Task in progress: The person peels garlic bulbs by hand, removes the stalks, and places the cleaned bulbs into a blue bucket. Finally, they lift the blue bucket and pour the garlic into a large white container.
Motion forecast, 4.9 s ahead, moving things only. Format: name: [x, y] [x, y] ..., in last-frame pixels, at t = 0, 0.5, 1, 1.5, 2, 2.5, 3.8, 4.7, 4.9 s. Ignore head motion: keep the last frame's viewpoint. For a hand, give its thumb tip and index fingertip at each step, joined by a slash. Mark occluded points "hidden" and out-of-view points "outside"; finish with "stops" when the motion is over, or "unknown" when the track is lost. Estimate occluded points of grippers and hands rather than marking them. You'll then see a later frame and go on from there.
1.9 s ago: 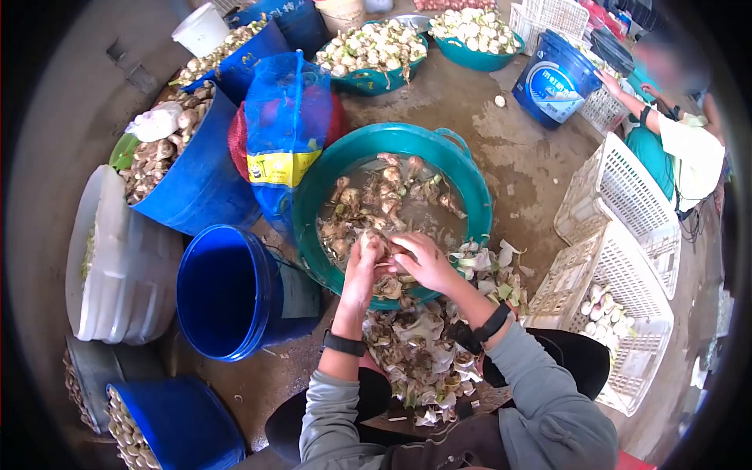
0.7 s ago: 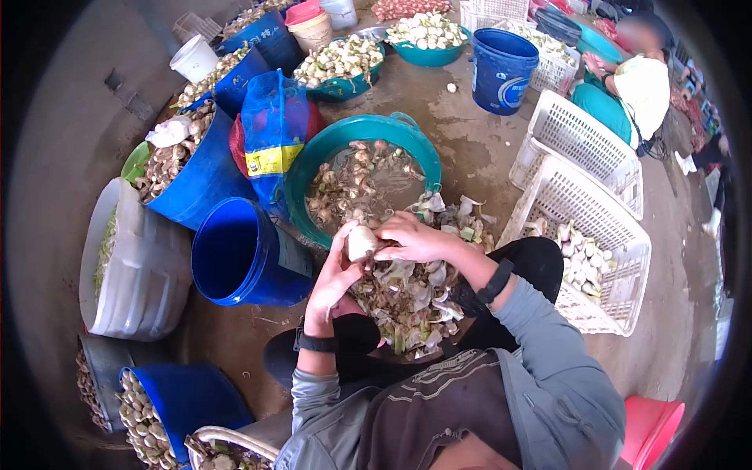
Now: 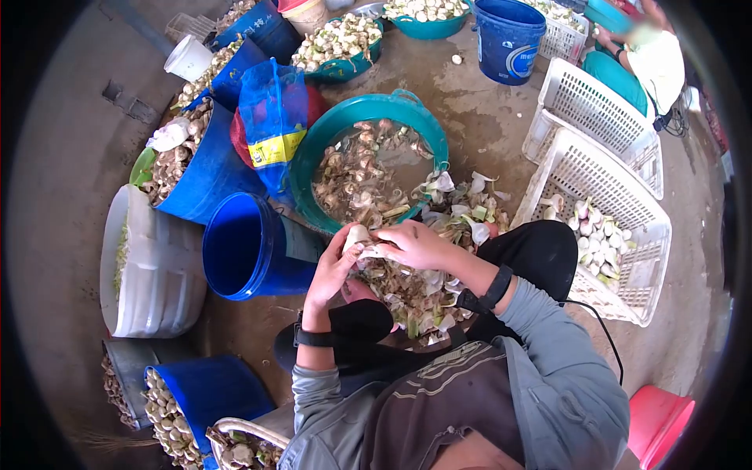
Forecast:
garlic bulb with stalk: [357, 240] [367, 242] [374, 243] [380, 241] [380, 257] [209, 245] [533, 94] [371, 207] [376, 212]
left hand: [362, 246]/[359, 224] [374, 248]/[368, 230] [376, 244]/[373, 233] [391, 243]/[377, 235] [391, 255]/[381, 231] [209, 236]/[195, 231] [474, 152]/[471, 116] [390, 212]/[365, 188] [385, 208]/[369, 194]
right hand: [382, 246]/[377, 239] [383, 245]/[390, 242] [386, 241]/[391, 239] [388, 233]/[392, 232] [394, 192]/[386, 193] [417, 247]/[408, 244] [551, 84]/[535, 87] [398, 193]/[371, 204] [401, 193]/[377, 208]

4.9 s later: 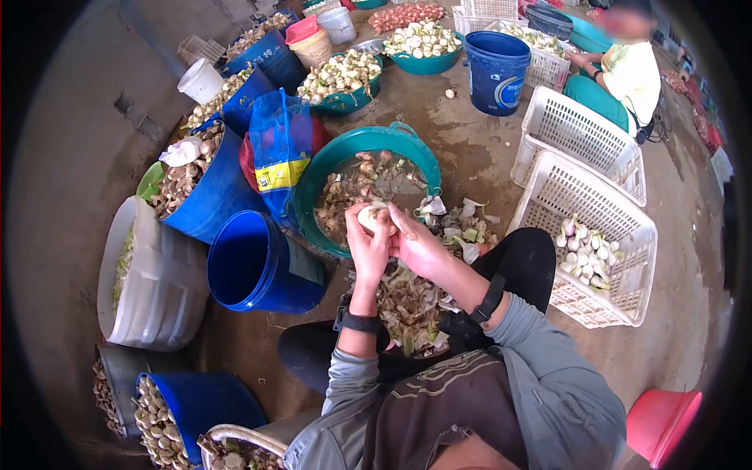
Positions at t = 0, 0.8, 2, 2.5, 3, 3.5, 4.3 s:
garlic bulb with stalk: hidden hidden hidden hidden hidden [353, 194] [350, 224]
left hand: [382, 216]/[369, 205] [349, 211]/[357, 205] [276, 220]/[279, 216] [221, 201]/[226, 208] [361, 220]/[360, 214] [354, 200]/[351, 196] [354, 236]/[343, 216]
right hand: [396, 202]/[376, 216] [391, 217]/[385, 205] [590, 166]/[585, 164] [450, 54]/[436, 57] [405, 171]/[404, 172] [360, 200]/[350, 184] [351, 224]/[351, 222]

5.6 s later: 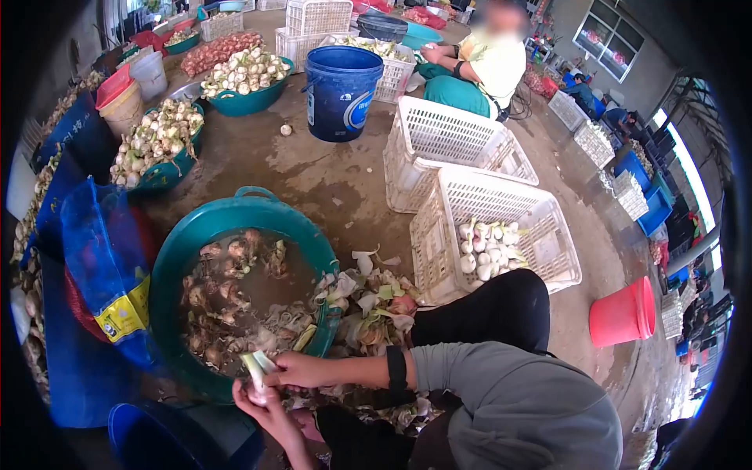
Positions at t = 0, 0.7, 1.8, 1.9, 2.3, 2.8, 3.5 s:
garlic bulb with stalk: [259, 389] [268, 398] [262, 401] [265, 402] [292, 389] hidden hidden
left hand: [258, 391]/[242, 380] [264, 392]/[248, 376] [248, 391]/[241, 369] [242, 389]/[236, 365] [253, 371]/[246, 342] [350, 294]/[345, 264] [265, 359]/[228, 340]
right hand: [262, 380]/[267, 386] [275, 392]/[263, 387] [285, 412]/[281, 405] [293, 408]/[294, 401] [332, 389]/[320, 382] [327, 331]/[318, 331] [241, 333]/[240, 331]

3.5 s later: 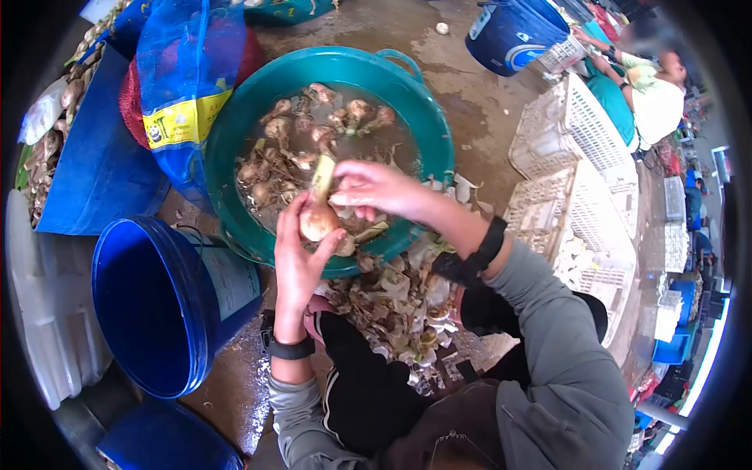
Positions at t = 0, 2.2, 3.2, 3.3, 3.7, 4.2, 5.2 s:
garlic bulb with stalk: [318, 219] [292, 271] hidden hidden hidden hidden hidden
garlic bulb with thick green stalk: hidden hidden [326, 234] [324, 250] [310, 277] [327, 285] [317, 303]
left hand: [340, 236]/[310, 194] [263, 266]/[276, 249] [343, 253]/[307, 214] [339, 269]/[306, 232] [328, 291]/[282, 251] [304, 290]/[296, 250] [281, 320]/[307, 284]
right hand: [334, 194]/[328, 190] [380, 281]/[379, 273] [331, 226]/[324, 216] [329, 248]/[323, 234] [343, 237]/[325, 235] [346, 263]/[341, 256] [342, 294]/[332, 285]

